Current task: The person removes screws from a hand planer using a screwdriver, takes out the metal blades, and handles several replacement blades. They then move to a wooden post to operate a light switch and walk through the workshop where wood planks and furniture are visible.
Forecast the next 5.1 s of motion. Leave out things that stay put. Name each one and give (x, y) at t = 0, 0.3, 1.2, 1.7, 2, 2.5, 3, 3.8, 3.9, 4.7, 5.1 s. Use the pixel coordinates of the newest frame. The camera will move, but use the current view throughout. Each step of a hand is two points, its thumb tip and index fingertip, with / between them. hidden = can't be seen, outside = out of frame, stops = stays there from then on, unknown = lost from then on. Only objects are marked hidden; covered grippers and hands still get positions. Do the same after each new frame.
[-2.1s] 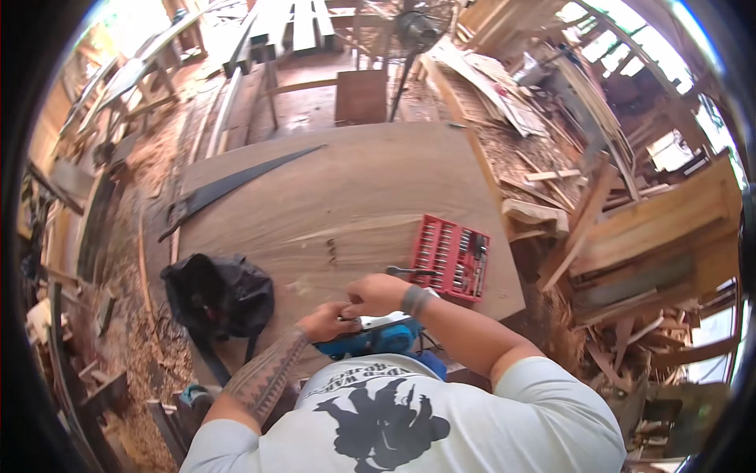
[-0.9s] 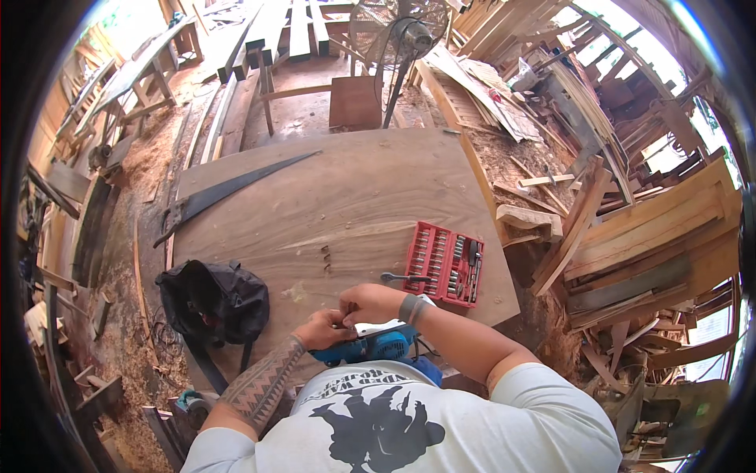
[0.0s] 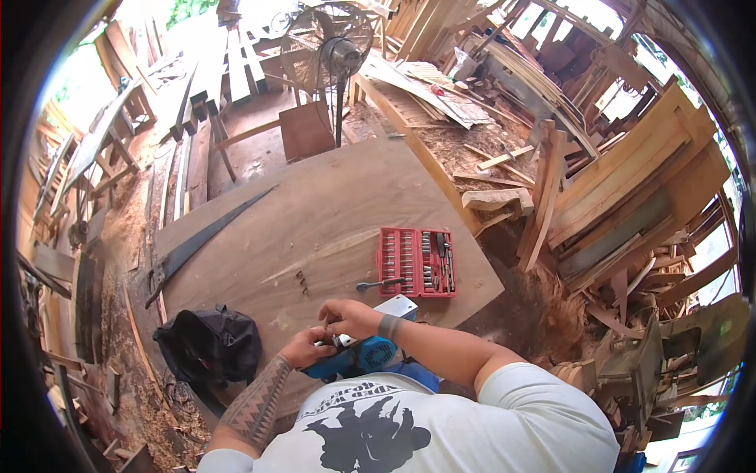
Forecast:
dark metal blade clamp plate with holes: hidden hidden hidden hidden (334, 336) (330, 335) (284, 281) (286, 287) stops
small thin screwdriver: (327, 325) (332, 329) (335, 328) (355, 325) stops
left hand: (333, 351)/(334, 343) (334, 351)/(336, 344) (338, 347)/(339, 340) (338, 344)/(340, 339) (341, 343)/(339, 336) (321, 327)/(324, 326) (290, 292)/(287, 288) (339, 339)/(336, 321) (341, 346)/(337, 328) (340, 352)/(335, 336) (340, 350)/(334, 335)
right hand: (330, 329)/(324, 320) (334, 328)/(324, 320) (339, 327)/(337, 321) (358, 316)/(356, 312) stops

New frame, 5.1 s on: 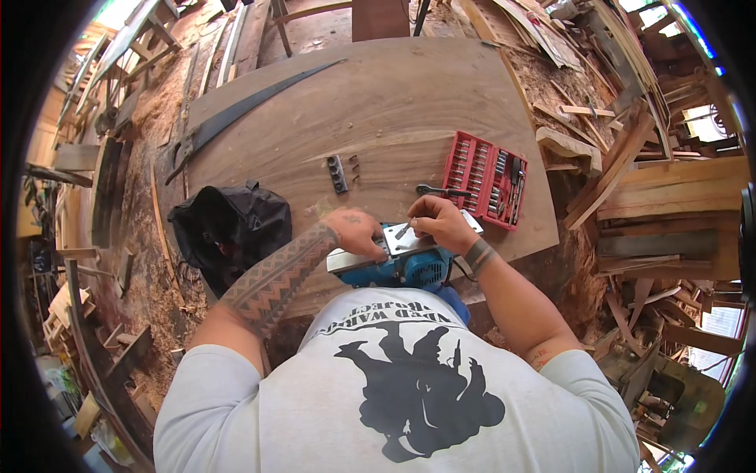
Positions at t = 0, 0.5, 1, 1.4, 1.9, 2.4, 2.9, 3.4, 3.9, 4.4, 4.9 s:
flat metal planer blade: (382, 244) (381, 242) (380, 241) (380, 240) (381, 241) (372, 206) (400, 222) (376, 221) (372, 248) (396, 254) (397, 262)
left hand: (382, 258)/(376, 237) (385, 252)/(373, 241) (380, 254)/(373, 234) (376, 252)/(375, 231) (380, 236)/(381, 220) (346, 187)/(388, 202) (377, 211)/(395, 232) (365, 220)/(359, 205) (366, 253)/(352, 242) (364, 237)/(351, 249) (368, 257)/(355, 259)
right hand: (412, 223)/(411, 216) (413, 223)/(409, 216) (412, 222)/(409, 215) (413, 221)/(410, 213) (416, 213)/(413, 207) (396, 205)/(391, 184) (416, 230)/(392, 224) (447, 180)/(391, 225) (403, 248)/(400, 260) (397, 260)/(408, 257) (398, 266)/(408, 259)

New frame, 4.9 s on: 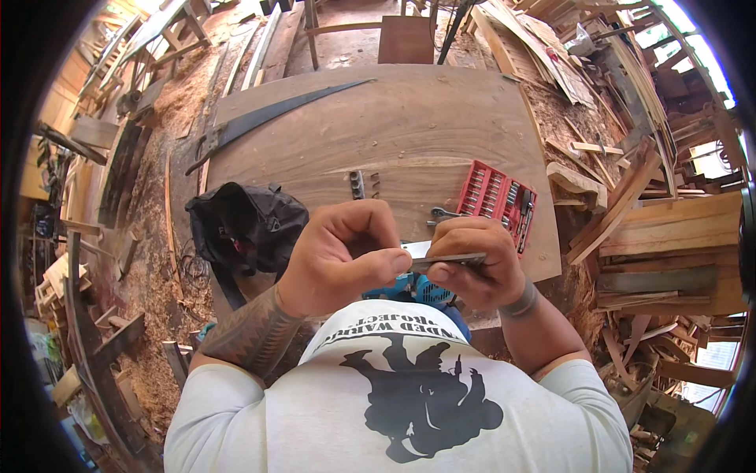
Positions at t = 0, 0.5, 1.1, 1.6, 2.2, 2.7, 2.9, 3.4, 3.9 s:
flat metal planer blade: (437, 259) (425, 257) (439, 221) (426, 228) (358, 242) (349, 244) (346, 235) (339, 219) (305, 245)
left hand: (404, 258)/(390, 260) (401, 268)/(394, 255) (399, 236)/(418, 209) (392, 237)/(411, 208) (359, 250)/(367, 238) (367, 238)/(369, 230) (358, 233)/(367, 230) (342, 224)/(336, 218) (356, 367)/(361, 352)
right hand: (426, 271)/(434, 266) (426, 272)/(432, 269) (431, 226)/(425, 244) (406, 226)/(396, 236) (380, 248)/(379, 260) (384, 262)/(388, 270) (386, 266)/(388, 273) (382, 361)/(361, 350) (356, 335)/(352, 328)

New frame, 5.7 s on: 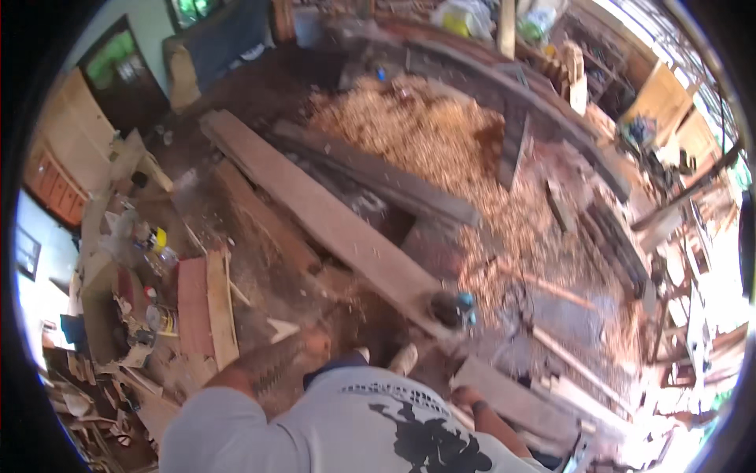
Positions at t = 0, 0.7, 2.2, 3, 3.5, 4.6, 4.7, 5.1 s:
left hand: (332, 354)/(331, 349) (320, 301)/(321, 301) (339, 138)/(340, 145) (291, 95)/(292, 100) (303, 56)/(300, 58) outside outside outside
right hand: (451, 396)/(452, 394) (444, 239)/(449, 240) (411, 142)/(418, 145) (368, 89)/(371, 93) (355, 58)/(359, 62) unknown

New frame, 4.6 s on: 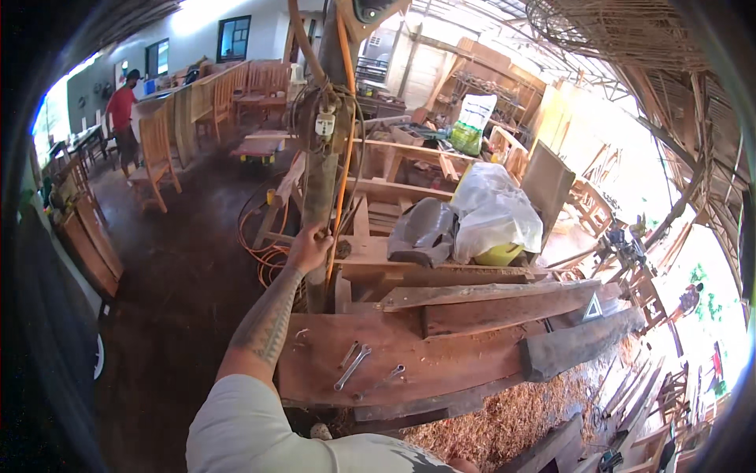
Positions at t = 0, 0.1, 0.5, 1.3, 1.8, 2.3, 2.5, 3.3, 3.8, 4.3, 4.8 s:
small black power plug with cord: (321, 234) (308, 238) (289, 146) (309, 114) (301, 115) (312, 108) (308, 108) (306, 115) (305, 114) (313, 110) (326, 118)
left hand: (333, 237)/(328, 229) (316, 242)/(311, 232) (293, 159)/(287, 146) (311, 124)/(304, 112) (310, 117)/(302, 113) (318, 110)/(309, 109) (311, 108)/(302, 107) (306, 122)/(299, 116) (306, 120)/(299, 117) (313, 117)/(304, 111) (324, 128)/(310, 113)

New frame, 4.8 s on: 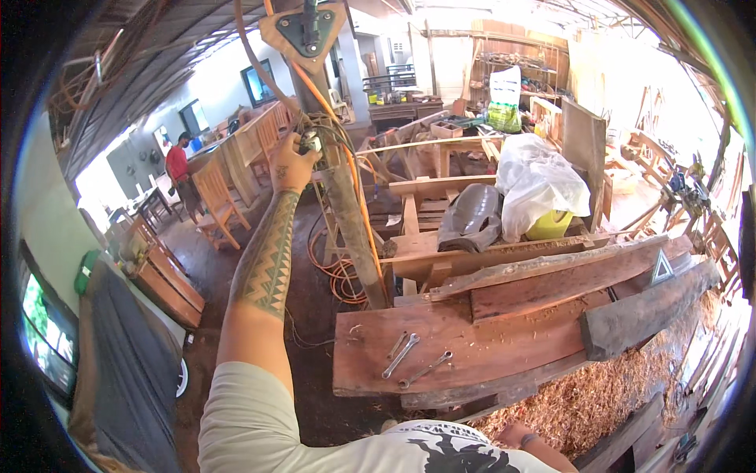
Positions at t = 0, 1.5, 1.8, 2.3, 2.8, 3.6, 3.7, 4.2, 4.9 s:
small black power plug with cord: (305, 144) (293, 148) (289, 152) (292, 153) (291, 153) (293, 151) (296, 148) (289, 150) (292, 154)
left hand: (306, 152)/(291, 145) (301, 153)/(286, 144) (306, 154)/(288, 141) (303, 162)/(287, 148) (299, 159)/(284, 152) (302, 155)/(286, 150) (303, 153)/(285, 152) (294, 151)/(285, 153) (294, 161)/(286, 162)

